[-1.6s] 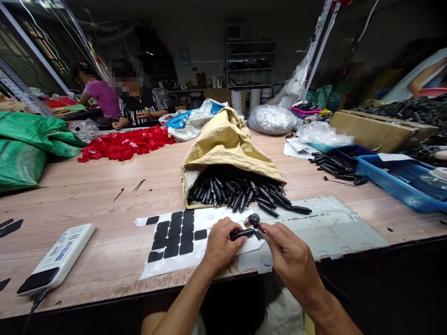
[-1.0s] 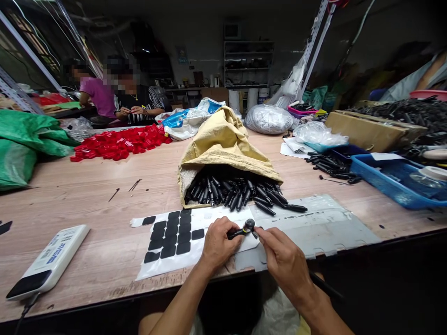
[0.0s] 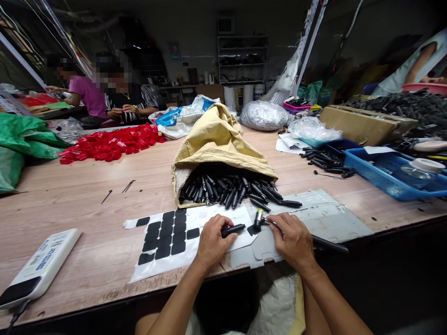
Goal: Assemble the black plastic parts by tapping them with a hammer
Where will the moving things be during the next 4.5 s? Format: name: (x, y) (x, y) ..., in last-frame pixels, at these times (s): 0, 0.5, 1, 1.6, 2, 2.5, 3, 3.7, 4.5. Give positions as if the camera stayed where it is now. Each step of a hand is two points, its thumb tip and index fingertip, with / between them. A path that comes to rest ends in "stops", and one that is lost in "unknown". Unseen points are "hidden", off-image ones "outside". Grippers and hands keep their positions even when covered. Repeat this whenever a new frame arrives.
small hammer with black handle: (300, 234) (300, 234) (301, 234) (300, 234) (300, 234) (299, 234) (290, 246) (289, 251) (295, 232)
black plastic part: (233, 230) (253, 287) hidden hidden hidden hidden hidden hidden hidden
left hand: (232, 233)/(233, 228) (252, 293)/(253, 286) (247, 287)/(247, 283) (229, 205)/(229, 204) (237, 230)/(235, 225) (237, 235)/(238, 230) (236, 236)/(238, 230) (236, 236)/(238, 229) (232, 221)/(230, 237)
right hand: (274, 225)/(268, 218) (273, 225)/(268, 218) (274, 225)/(268, 218) (273, 224)/(268, 219) (273, 224)/(268, 218) (273, 224)/(268, 218) (265, 228)/(256, 218) (264, 233)/(252, 222) (270, 222)/(264, 217)

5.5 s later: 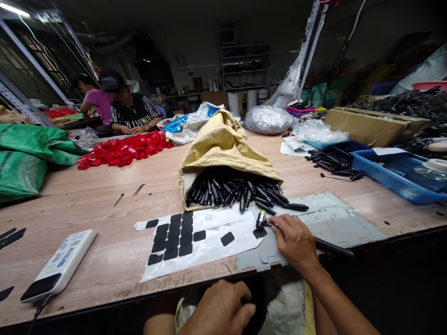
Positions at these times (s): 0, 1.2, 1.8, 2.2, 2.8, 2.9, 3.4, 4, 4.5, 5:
small hammer with black handle: (303, 236) (303, 236) (290, 247) (292, 251) (311, 241) stops
black plastic part: hidden (241, 226) (241, 231) (239, 233) (240, 227) (240, 227) (241, 228) (240, 228) (230, 224) (237, 231)
left hand: (247, 304)/(250, 303) (236, 232)/(238, 226) (242, 236)/(242, 231) (242, 236)/(242, 233) (239, 233)/(238, 227) (239, 233)/(238, 226) (237, 233)/(236, 226) (238, 233)/(235, 226) (239, 227)/(237, 222) (246, 236)/(246, 234)
right hand: (275, 226)/(270, 220) (274, 225)/(270, 219) (269, 231)/(259, 222) (268, 233)/(254, 223) (283, 225)/(275, 218) (283, 226)/(275, 221) (282, 227)/(275, 221) (281, 228)/(275, 221) (279, 228)/(274, 220) (242, 226)/(238, 226)

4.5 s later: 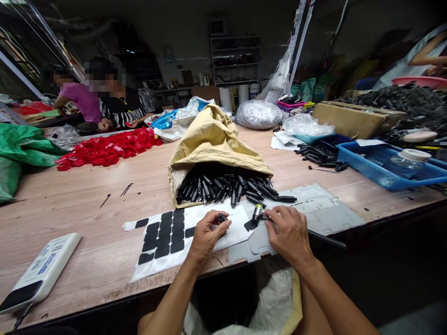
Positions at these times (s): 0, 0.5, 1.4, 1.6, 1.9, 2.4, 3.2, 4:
black plastic part: (221, 219) (228, 225) (232, 227) (233, 227) (238, 229) (238, 230) (262, 295) hidden
left hand: (230, 220)/(228, 216) (237, 229)/(237, 227) (238, 231)/(238, 225) (238, 231)/(239, 228) (235, 231)/(240, 228) (234, 233)/(239, 233) (262, 301)/(257, 296) (208, 188)/(204, 193)
right hand: (268, 220)/(264, 212) (232, 220)/(228, 220) (239, 228)/(236, 222) (239, 231)/(237, 225) (238, 233)/(242, 233) (239, 233)/(242, 236) (266, 217)/(267, 217) (266, 217)/(267, 217)

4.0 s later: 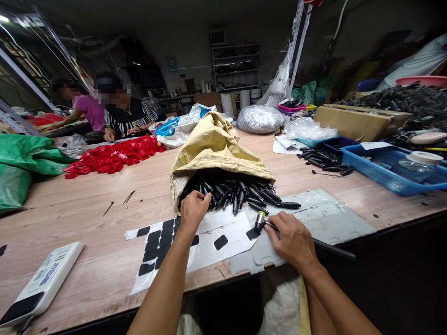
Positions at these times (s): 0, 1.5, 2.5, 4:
small hammer with black handle: (303, 237) (286, 251) (298, 237) (299, 237)
left hand: (209, 195)/(206, 200) (240, 236)/(238, 232) (234, 223)/(234, 236) (245, 292)/(245, 305)
right hand: (269, 225)/(271, 225) (256, 229)/(248, 219) (271, 225)/(261, 220) (268, 226)/(263, 219)

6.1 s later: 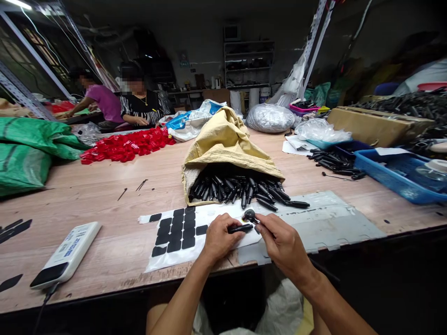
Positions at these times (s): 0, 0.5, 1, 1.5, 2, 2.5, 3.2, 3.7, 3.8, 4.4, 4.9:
small hammer with black handle: (291, 247) (291, 252) (303, 231) (302, 231) (302, 230) (303, 231) (302, 231) (302, 231) (303, 232) (286, 247) (304, 236)
black plastic part: (240, 229) (238, 229) (241, 224) (240, 225) (251, 306) hidden hidden hidden hidden hidden hidden
black plastic part: hidden hidden hidden hidden hidden hidden (242, 214) (240, 227) (240, 227) (237, 225) (240, 222)
left hand: (242, 232)/(242, 228) (241, 232)/(243, 228) (237, 220)/(236, 233) (236, 218)/(236, 234) (251, 305)/(250, 306) (228, 201)/(231, 195) (244, 218)/(246, 213) (244, 231)/(243, 224) (243, 231)/(244, 225) (243, 229)/(242, 226) (243, 223)/(243, 225)
right hand: (260, 227)/(251, 217) (264, 228)/(254, 219) (275, 220)/(266, 215) (273, 222)/(267, 215) (273, 222)/(267, 215) (273, 221)/(268, 216) (273, 221)/(268, 216) (276, 220)/(268, 214) (277, 219)/(268, 211) (262, 228)/(250, 217) (274, 218)/(266, 210)

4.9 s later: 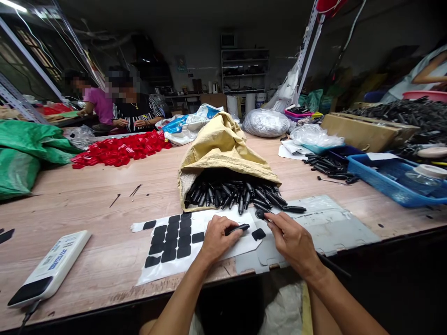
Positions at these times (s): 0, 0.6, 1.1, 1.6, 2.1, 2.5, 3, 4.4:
black plastic part: (237, 229) (235, 224) (258, 268) hidden hidden hidden hidden hidden
black plastic part: hidden hidden hidden hidden hidden (228, 217) (241, 234) (239, 234)
left hand: (240, 230)/(240, 231) (230, 217)/(234, 235) (255, 268)/(252, 275) (250, 295)/(252, 295) (222, 200)/(217, 192) (227, 222)/(228, 215) (242, 238)/(242, 233) (239, 238)/(242, 233)

